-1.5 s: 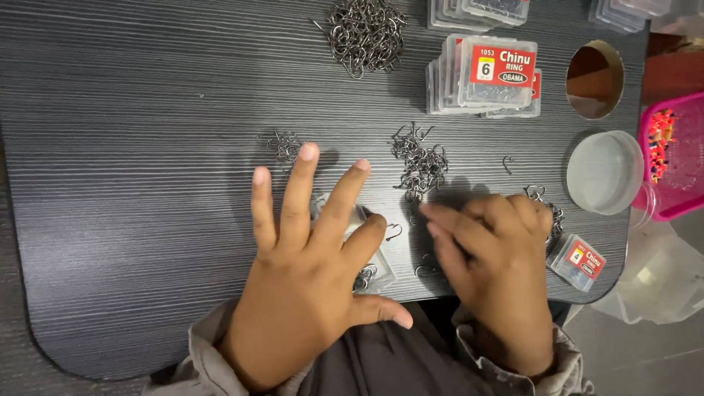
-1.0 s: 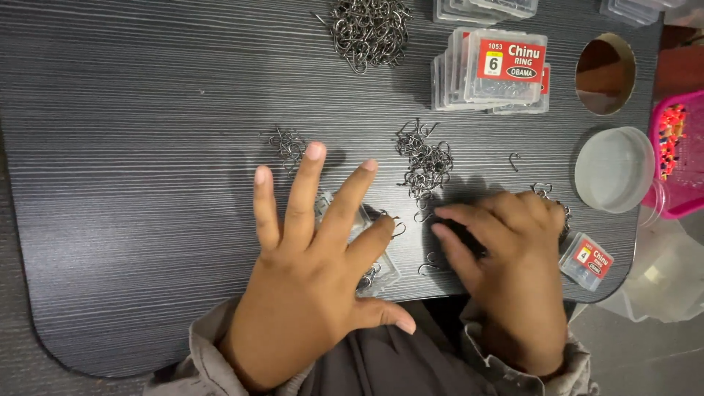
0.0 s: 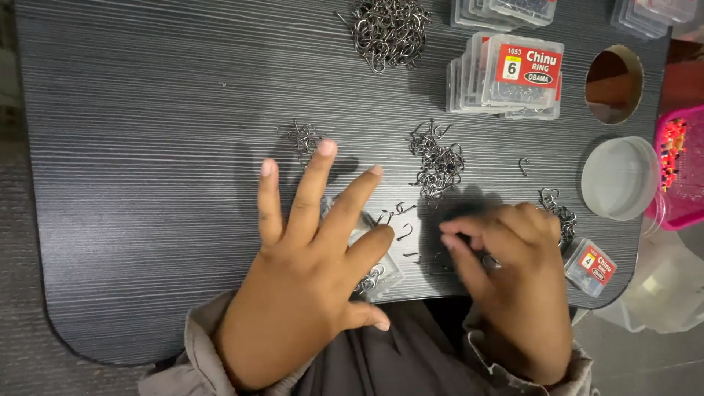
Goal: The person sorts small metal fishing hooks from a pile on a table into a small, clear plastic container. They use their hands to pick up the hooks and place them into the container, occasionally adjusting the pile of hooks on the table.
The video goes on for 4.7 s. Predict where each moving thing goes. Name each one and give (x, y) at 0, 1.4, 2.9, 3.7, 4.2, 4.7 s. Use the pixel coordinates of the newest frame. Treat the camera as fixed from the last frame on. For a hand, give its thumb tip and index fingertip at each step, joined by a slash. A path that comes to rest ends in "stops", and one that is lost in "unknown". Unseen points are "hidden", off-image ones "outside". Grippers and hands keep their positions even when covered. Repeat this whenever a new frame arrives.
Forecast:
left hand: (408, 334)/(377, 242) (383, 244)/(381, 222) (378, 271)/(364, 282) (356, 232)/(359, 246) (371, 247)/(372, 242) (372, 243)/(373, 235)
right hand: (443, 239)/(442, 229) (415, 214)/(417, 207) (452, 279)/(448, 276) (395, 223)/(401, 207) (492, 205)/(498, 201) (563, 195)/(562, 179)

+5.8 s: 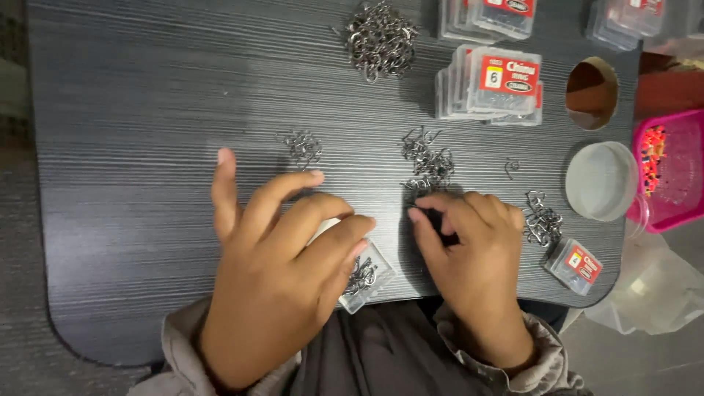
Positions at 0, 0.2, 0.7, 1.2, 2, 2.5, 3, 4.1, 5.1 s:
small tangle of fishing hooks: (419, 188) (416, 196) (414, 196) (414, 196) (414, 196) (414, 196) (414, 196) (405, 208) (384, 213)
metal fishing hook: hidden (406, 211) (413, 214) (385, 237) (396, 237) (391, 244) hidden hidden hidden
right hand: (414, 212)/(420, 205) (417, 215)/(420, 212) (428, 225)/(433, 209) (440, 236)/(441, 219) (405, 246)/(418, 236) (404, 252)/(414, 254) (402, 225)/(400, 209) (418, 215)/(420, 200) (436, 239)/(431, 225)

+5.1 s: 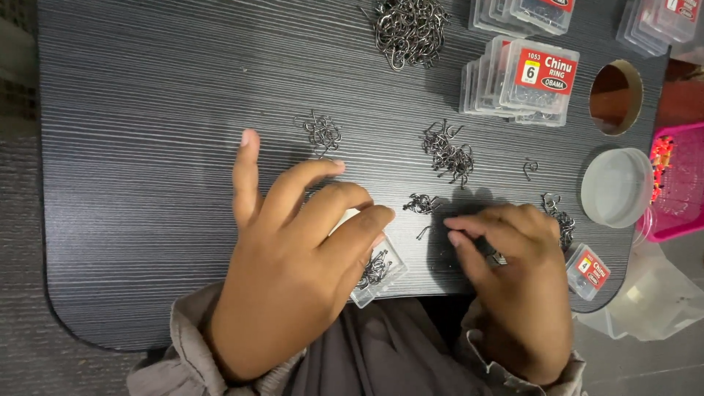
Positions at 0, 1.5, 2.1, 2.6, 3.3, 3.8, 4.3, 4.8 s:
metal fishing hook: hidden hidden hidden hidden hidden (432, 214) (434, 229) (434, 229)
right hand: (450, 237)/(446, 222) (448, 213)/(447, 205) (460, 207)/(466, 196) (415, 261)/(415, 252) (436, 229)/(430, 210) (445, 219)/(442, 211) (489, 221)/(487, 209) (450, 226)/(440, 220)

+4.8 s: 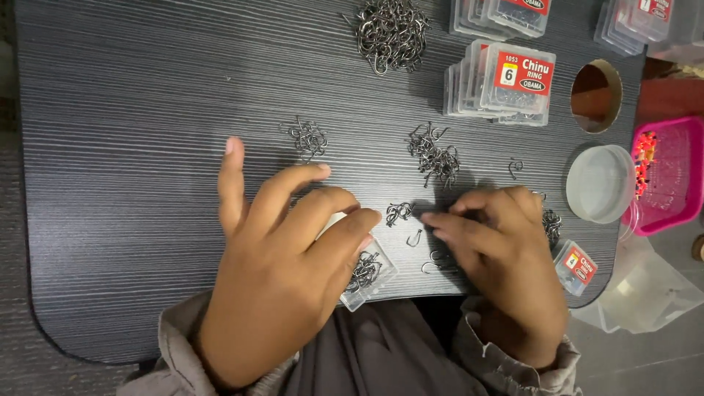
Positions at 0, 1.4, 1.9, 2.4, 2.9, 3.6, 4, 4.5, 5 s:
small tangle of fishing hooks: (398, 212) (401, 211) (381, 199) (384, 198) (385, 198) (386, 202) (387, 200) (378, 199) (378, 199)
left hand: (366, 224)/(371, 224) (395, 269)/(387, 230) (395, 261)/(379, 218) (394, 247)/(379, 204) (394, 245)/(380, 204) (372, 226)/(375, 208) (370, 220)/(372, 207) (165, 280)/(189, 257) (151, 297)/(174, 294)
right hand: (439, 227)/(428, 222) (424, 212)/(424, 206) (436, 225)/(435, 218) (429, 228)/(437, 206) (432, 223)/(435, 220) (437, 226)/(443, 211) (419, 223)/(424, 208) (408, 221)/(413, 212) (453, 214)/(457, 208)

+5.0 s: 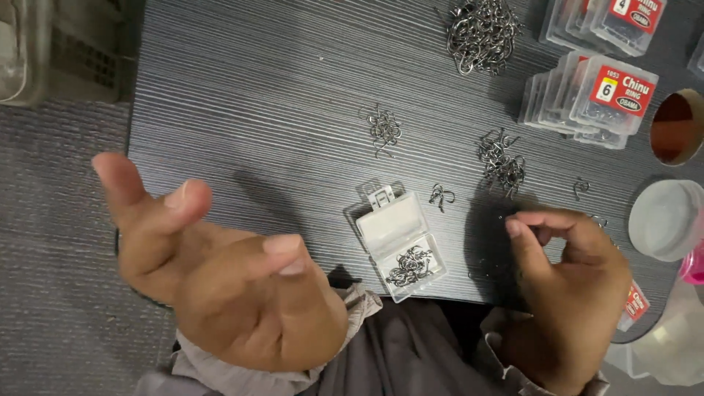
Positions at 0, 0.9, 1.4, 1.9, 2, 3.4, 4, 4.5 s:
left hand: (275, 246)/(292, 247) (363, 205)/(377, 195) (404, 195)/(418, 169) (408, 199)/(419, 174) (411, 199)/(419, 173) (435, 207)/(444, 186) (440, 210)/(448, 181) (437, 213)/(441, 180)
right hand: (514, 222)/(520, 217) (469, 226)/(472, 223) (449, 200)/(448, 181) (489, 224)/(485, 220) (490, 224)/(487, 222) (467, 238)/(470, 236) (447, 217)/(456, 211) (505, 235)/(521, 202)

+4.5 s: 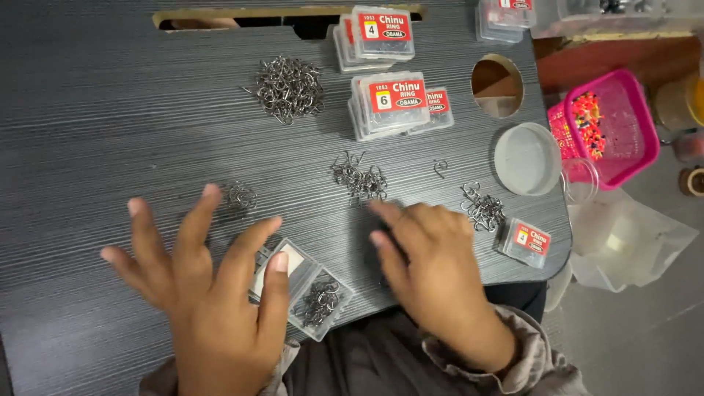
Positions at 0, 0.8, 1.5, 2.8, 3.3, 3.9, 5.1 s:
metal fishing hook: hidden hidden hidden hidden (345, 237) (331, 241) (331, 241)
right hand: (373, 241)/(373, 207) (348, 248)/(354, 239) (363, 231)/(369, 232) (375, 207)/(379, 202) (360, 250)/(362, 247) (375, 237)/(359, 218) (376, 202)/(380, 199)

